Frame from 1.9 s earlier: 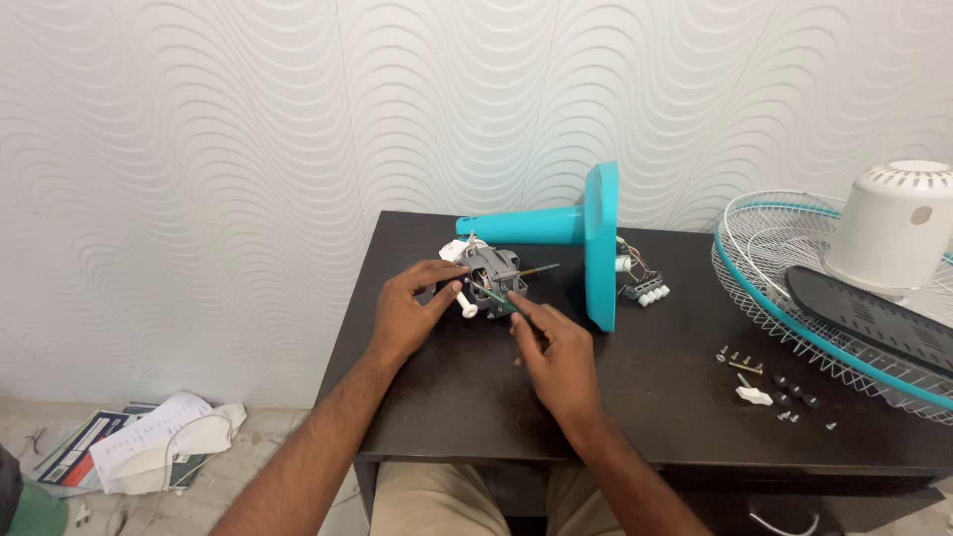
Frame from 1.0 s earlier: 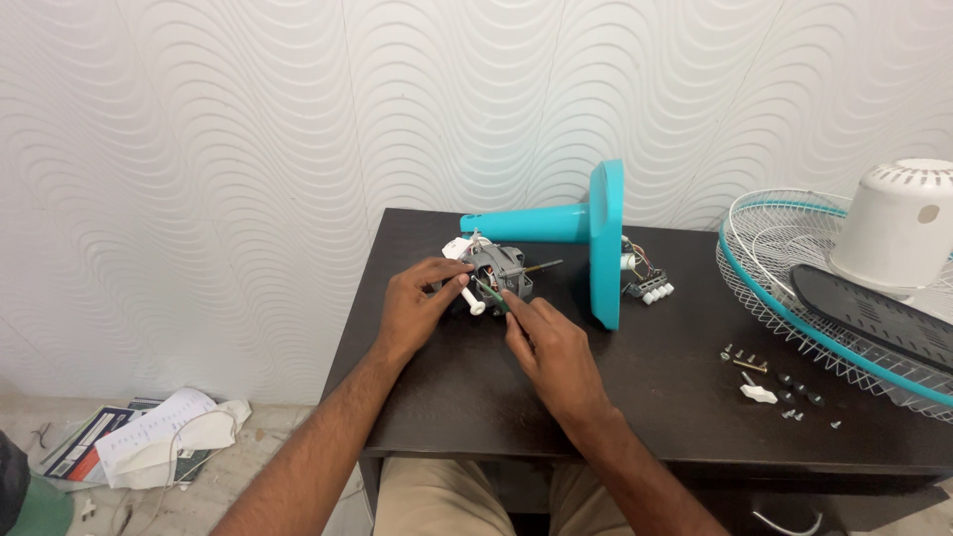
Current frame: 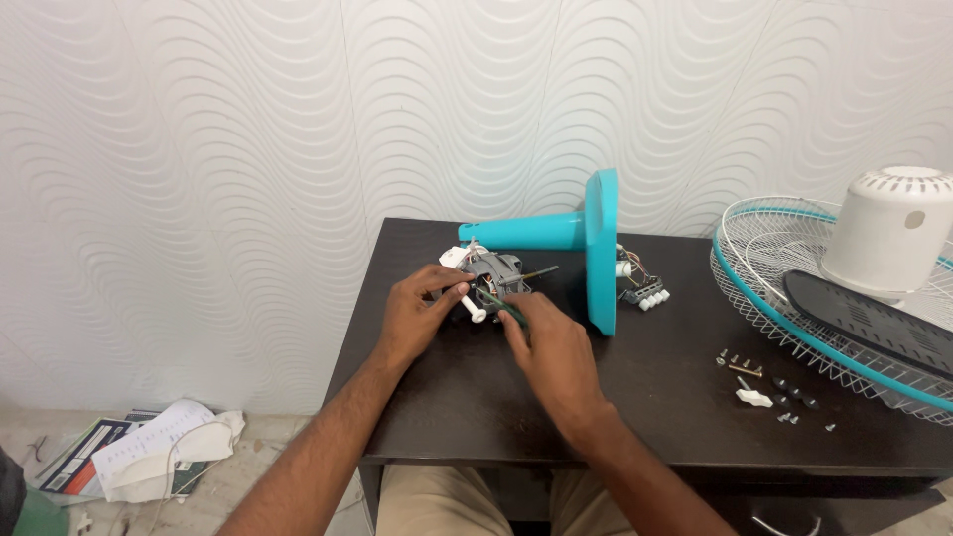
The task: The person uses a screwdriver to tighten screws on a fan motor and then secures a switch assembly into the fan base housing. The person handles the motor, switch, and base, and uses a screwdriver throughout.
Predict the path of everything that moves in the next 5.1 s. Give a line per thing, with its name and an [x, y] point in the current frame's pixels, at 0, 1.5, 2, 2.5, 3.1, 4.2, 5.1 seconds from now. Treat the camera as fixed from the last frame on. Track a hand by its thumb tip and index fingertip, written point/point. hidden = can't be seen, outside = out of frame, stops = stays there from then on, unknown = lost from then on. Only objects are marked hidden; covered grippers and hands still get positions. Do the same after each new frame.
left hand: [467, 286]/[471, 274] [465, 286]/[451, 258] [465, 291]/[464, 266] stops

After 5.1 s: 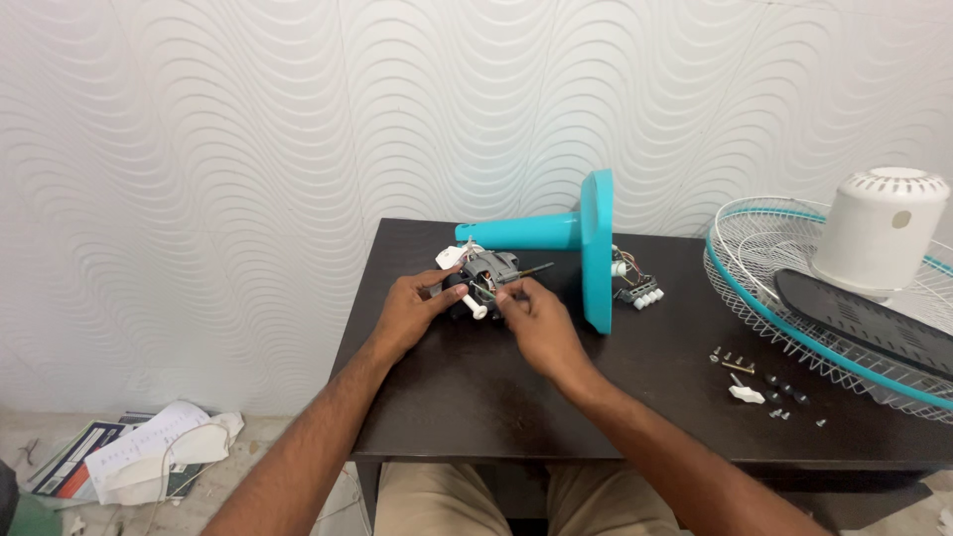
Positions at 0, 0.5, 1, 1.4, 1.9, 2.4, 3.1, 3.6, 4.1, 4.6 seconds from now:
right hand: [501, 298]/[503, 300] [503, 320]/[498, 295] [494, 320]/[506, 306] [500, 320]/[497, 299] [497, 300]/[497, 302] [501, 314]/[501, 298] [499, 313]/[493, 290] [503, 297]/[497, 293] [502, 316]/[499, 290] [500, 297]/[499, 287]

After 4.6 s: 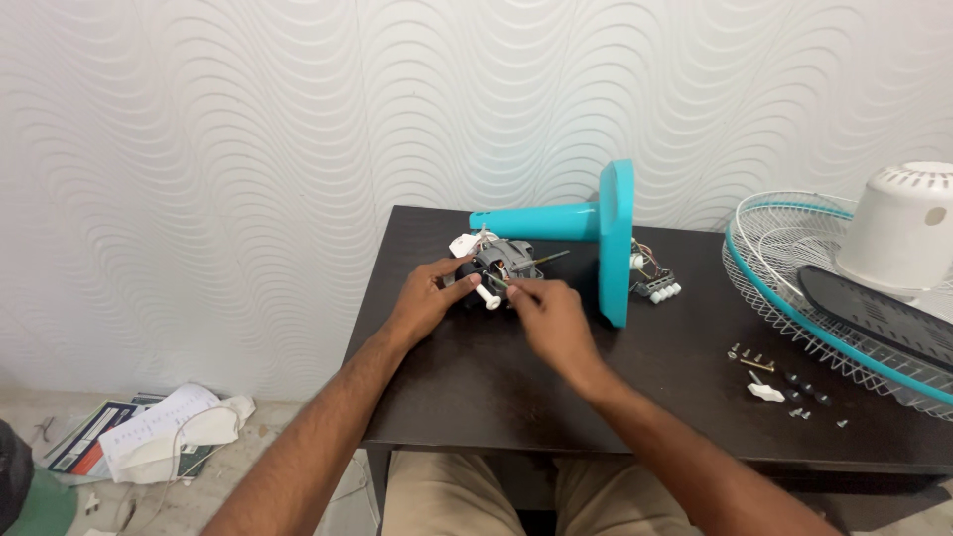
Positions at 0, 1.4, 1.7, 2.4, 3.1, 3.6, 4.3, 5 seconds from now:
right hand: [513, 288]/[511, 278] [518, 286]/[506, 294] [510, 295]/[513, 278] [516, 296]/[515, 298] [510, 292]/[508, 298] [516, 296]/[520, 290] [523, 289]/[514, 289] [510, 286]/[509, 275]

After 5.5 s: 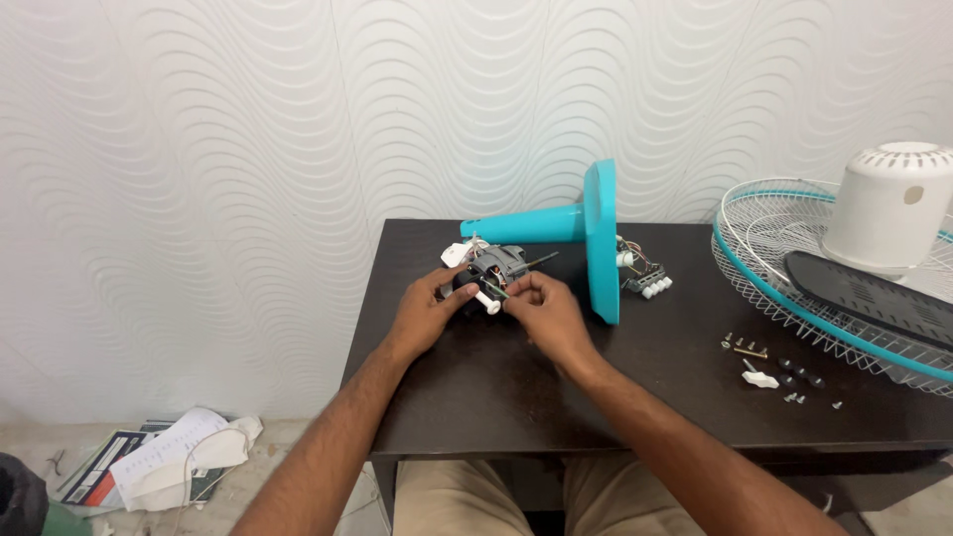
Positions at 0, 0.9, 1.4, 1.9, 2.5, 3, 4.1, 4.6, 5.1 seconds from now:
left hand: [476, 287]/[471, 263] [487, 301]/[470, 263] [498, 321]/[469, 264] [489, 323]/[470, 264] [482, 316]/[473, 265] stops
right hand: [506, 302]/[508, 299] [516, 292]/[511, 297] [509, 310]/[506, 290] [512, 291]/[507, 294] [521, 311]/[505, 288] [521, 295]/[508, 289] [518, 291]/[511, 295] [521, 308]/[511, 291] [522, 288]/[507, 290]

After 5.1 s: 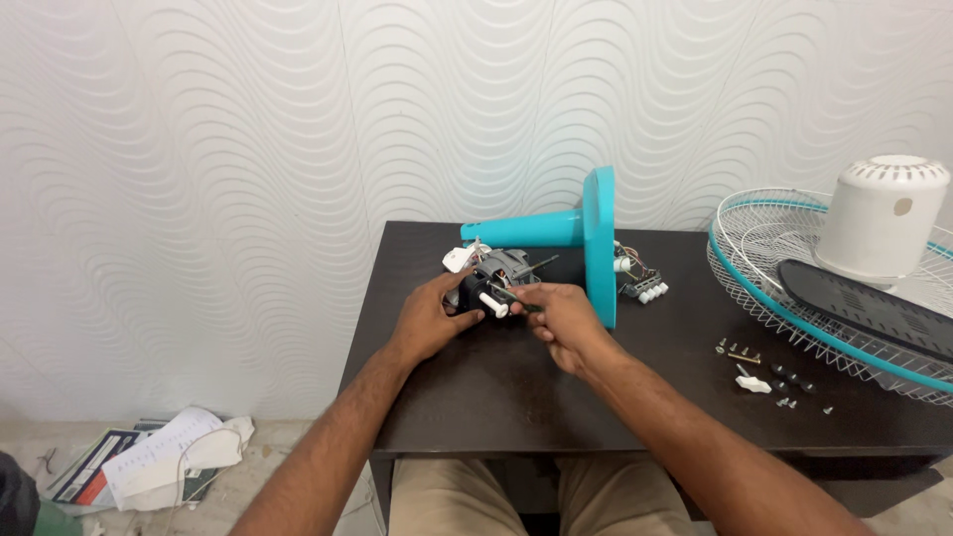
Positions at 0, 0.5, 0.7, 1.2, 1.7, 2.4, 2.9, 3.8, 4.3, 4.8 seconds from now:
green-handled screwdriver: [517, 299] [510, 292] [505, 293] [519, 300] [510, 296] [527, 305] [557, 334] [561, 346] [562, 347] [569, 348]
right hand: [522, 290]/[507, 291] [521, 312]/[512, 289] [515, 316]/[511, 295] [515, 304]/[516, 290] [512, 308]/[514, 299] [517, 303]/[525, 297] [555, 342]/[551, 325] [565, 353]/[563, 339] [559, 356]/[564, 336] [558, 353]/[567, 332]

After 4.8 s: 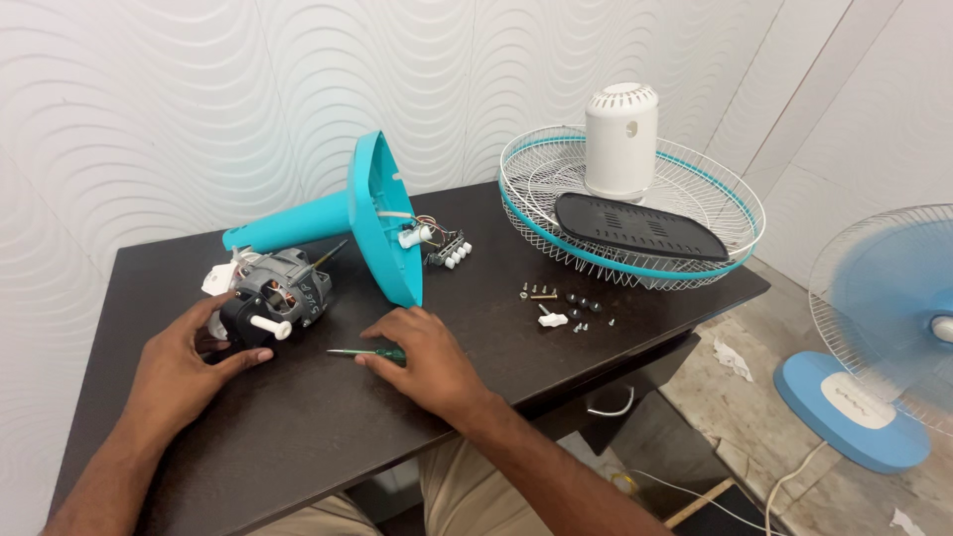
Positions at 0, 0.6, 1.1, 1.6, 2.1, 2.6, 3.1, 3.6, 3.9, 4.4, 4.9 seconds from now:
small silver screw: [584, 326] [586, 328] [587, 330] [574, 325] [295, 363] [284, 341] [273, 342] hidden hidden hidden hidden
left hand: [271, 361]/[235, 298] [265, 364]/[228, 303] [263, 360]/[228, 300] [266, 352]/[235, 290] [230, 330]/[235, 292] [255, 338]/[246, 299] [259, 353]/[244, 299] [259, 354]/[245, 299] [258, 350]/[245, 297] [256, 349]/[246, 298] [254, 344]/[247, 296]
right hand: [360, 363]/[367, 337] [564, 338]/[565, 325] [588, 333]/[592, 318] [575, 328]/[575, 324] [304, 362]/[297, 363] [287, 347]/[284, 344] [279, 344]/[281, 346] [276, 343]/[278, 345] stops

